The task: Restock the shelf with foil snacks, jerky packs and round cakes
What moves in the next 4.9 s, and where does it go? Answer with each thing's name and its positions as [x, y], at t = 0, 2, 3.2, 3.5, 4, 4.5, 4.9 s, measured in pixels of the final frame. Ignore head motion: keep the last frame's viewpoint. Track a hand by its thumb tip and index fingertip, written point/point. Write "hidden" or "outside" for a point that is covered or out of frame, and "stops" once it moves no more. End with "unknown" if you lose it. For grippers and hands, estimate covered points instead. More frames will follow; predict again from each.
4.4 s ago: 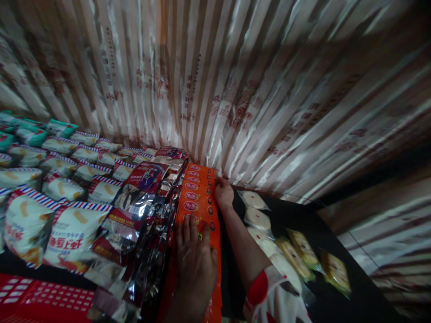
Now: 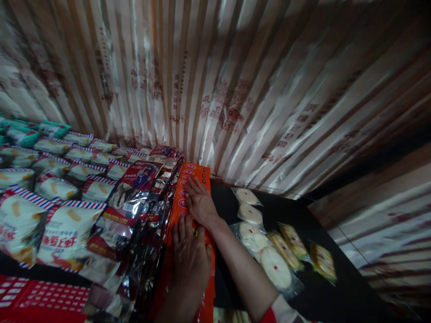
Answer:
left hand: [206, 242]/[202, 225] [204, 240]/[202, 221] [192, 220]/[191, 206] [200, 198]/[193, 187] [197, 198]/[189, 188] [195, 196]/[186, 185] [194, 192]/[187, 184]
right hand: [187, 195]/[183, 184] [218, 194]/[219, 184] [202, 201]/[200, 190] [202, 203]/[200, 191] [203, 201]/[201, 191] [219, 196]/[213, 189] [220, 189]/[215, 183]

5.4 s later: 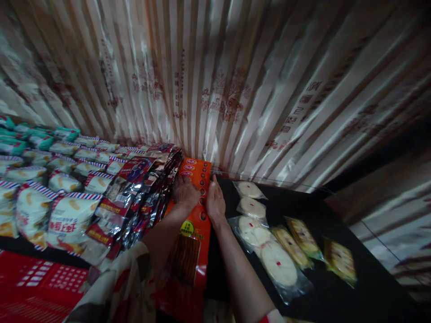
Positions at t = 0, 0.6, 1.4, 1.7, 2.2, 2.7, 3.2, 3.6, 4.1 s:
left hand: [192, 186]/[186, 178] [193, 185]/[185, 175] [196, 189]/[191, 179] [198, 190]/[191, 181] [197, 191]/[192, 181] [199, 191]/[194, 181] stops
right hand: [213, 184]/[212, 177] [214, 184]/[214, 177] [218, 184]/[217, 176] [217, 184]/[216, 176] [218, 184]/[216, 176] [219, 185]/[219, 178] [217, 185]/[216, 179] [226, 185]/[221, 180] [223, 192]/[221, 186]

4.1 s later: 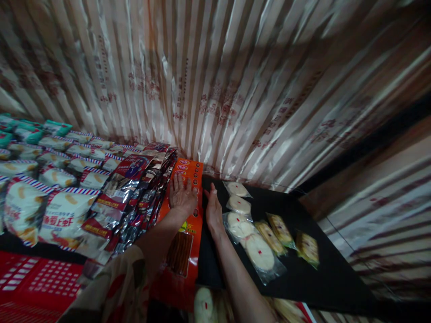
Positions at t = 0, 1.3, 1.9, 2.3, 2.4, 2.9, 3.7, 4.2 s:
left hand: [195, 189]/[188, 179] [194, 190]/[185, 181] [194, 189]/[184, 180] [191, 182]/[183, 172] [192, 181]/[184, 172] [194, 181]/[186, 175] [194, 181]/[187, 173] [196, 215]/[191, 198]
right hand: [215, 190]/[213, 185] [211, 189]/[211, 183] [210, 189]/[210, 183] [211, 189]/[209, 184] [211, 189]/[208, 184] [211, 189]/[202, 186] [208, 189]/[200, 185] [210, 190]/[204, 187]

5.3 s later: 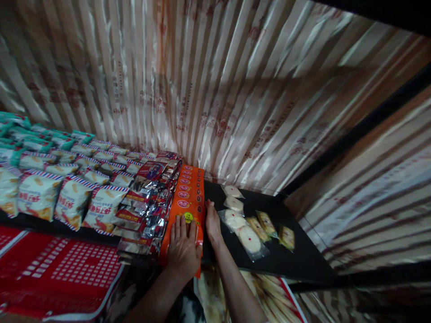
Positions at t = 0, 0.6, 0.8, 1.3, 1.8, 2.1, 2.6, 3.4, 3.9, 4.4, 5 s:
left hand: [198, 244]/[193, 222] [198, 242]/[193, 220] [197, 243]/[193, 220] [198, 244]/[194, 222] [196, 248]/[194, 226] [195, 280]/[203, 263] outside outside [215, 282]/[227, 275] [216, 268]/[228, 262] [199, 226]/[199, 215]
right hand: [213, 202]/[207, 199] [214, 210]/[209, 206] [211, 215]/[206, 210] [211, 214]/[205, 209] [214, 224]/[209, 216] [220, 259]/[215, 242] outside outside outside outside [248, 239]/[228, 230]

